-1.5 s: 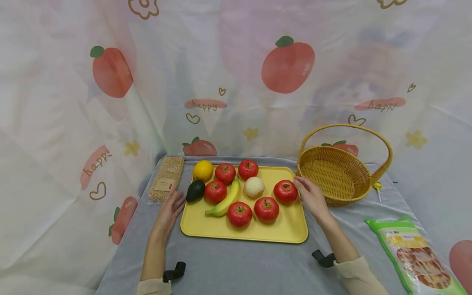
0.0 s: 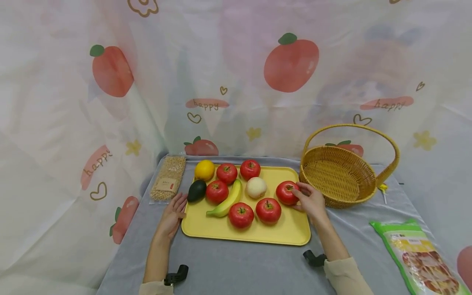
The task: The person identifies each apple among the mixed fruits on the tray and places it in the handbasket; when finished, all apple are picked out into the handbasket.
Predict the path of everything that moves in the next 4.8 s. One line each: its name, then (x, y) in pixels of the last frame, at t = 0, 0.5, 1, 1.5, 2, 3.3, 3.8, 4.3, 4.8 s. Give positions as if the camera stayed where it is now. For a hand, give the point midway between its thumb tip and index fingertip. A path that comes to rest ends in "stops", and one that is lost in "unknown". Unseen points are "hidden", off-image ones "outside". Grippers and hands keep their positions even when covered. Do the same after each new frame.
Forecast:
red apple: (288, 193) (288, 194) (288, 192) (293, 185) (299, 176) (315, 161) (321, 160) stops
right hand: (302, 185) (302, 186) (303, 185) (309, 177) (316, 169) (332, 152) (339, 151) (337, 152) (345, 153)

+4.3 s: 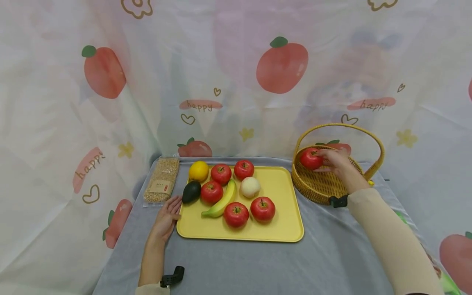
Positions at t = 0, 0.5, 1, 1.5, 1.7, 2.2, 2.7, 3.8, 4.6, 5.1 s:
right hand: (327, 151) (334, 151) (327, 154) (325, 155) (325, 155) (333, 148) (331, 148) (303, 168) (283, 193) (275, 201)

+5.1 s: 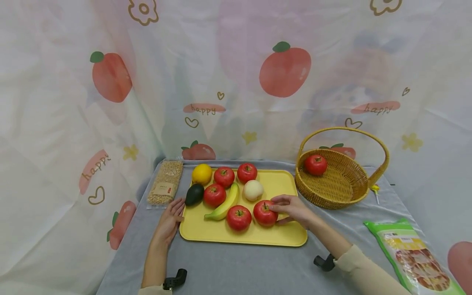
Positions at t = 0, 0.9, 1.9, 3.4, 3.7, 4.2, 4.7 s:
red apple: (265, 213) (267, 214) (272, 201) (294, 171) (299, 168) (306, 165) (309, 166)
right hand: (278, 204) (279, 205) (286, 192) (309, 162) (313, 160) (319, 157) (322, 158)

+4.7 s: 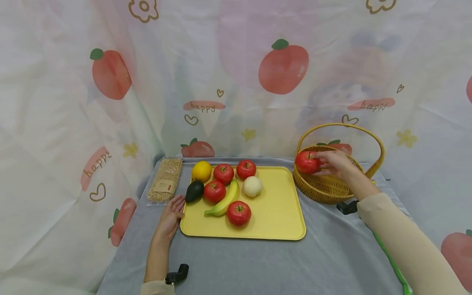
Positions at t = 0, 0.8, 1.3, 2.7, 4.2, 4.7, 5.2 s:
right hand: (320, 154) (323, 158) (323, 161) (327, 158) (274, 181) (261, 194) (255, 201)

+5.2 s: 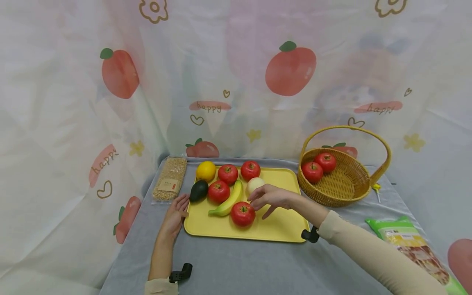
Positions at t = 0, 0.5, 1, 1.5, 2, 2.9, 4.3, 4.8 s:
red apple: (243, 214) (242, 214) (242, 214) (244, 214) (252, 206) (281, 186) (325, 174) (330, 177)
right hand: (259, 202) (253, 206) (252, 205) (253, 205) (261, 197) (291, 177) (333, 165) (338, 170)

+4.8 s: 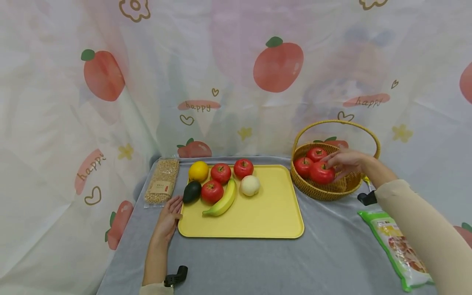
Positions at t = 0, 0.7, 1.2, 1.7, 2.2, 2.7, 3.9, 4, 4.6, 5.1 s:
red apple: (322, 172) (310, 177) stops
right hand: (329, 164) (320, 170) (320, 168) (321, 156) (307, 155) (288, 155) (245, 166) (243, 167) (228, 174) (222, 178)

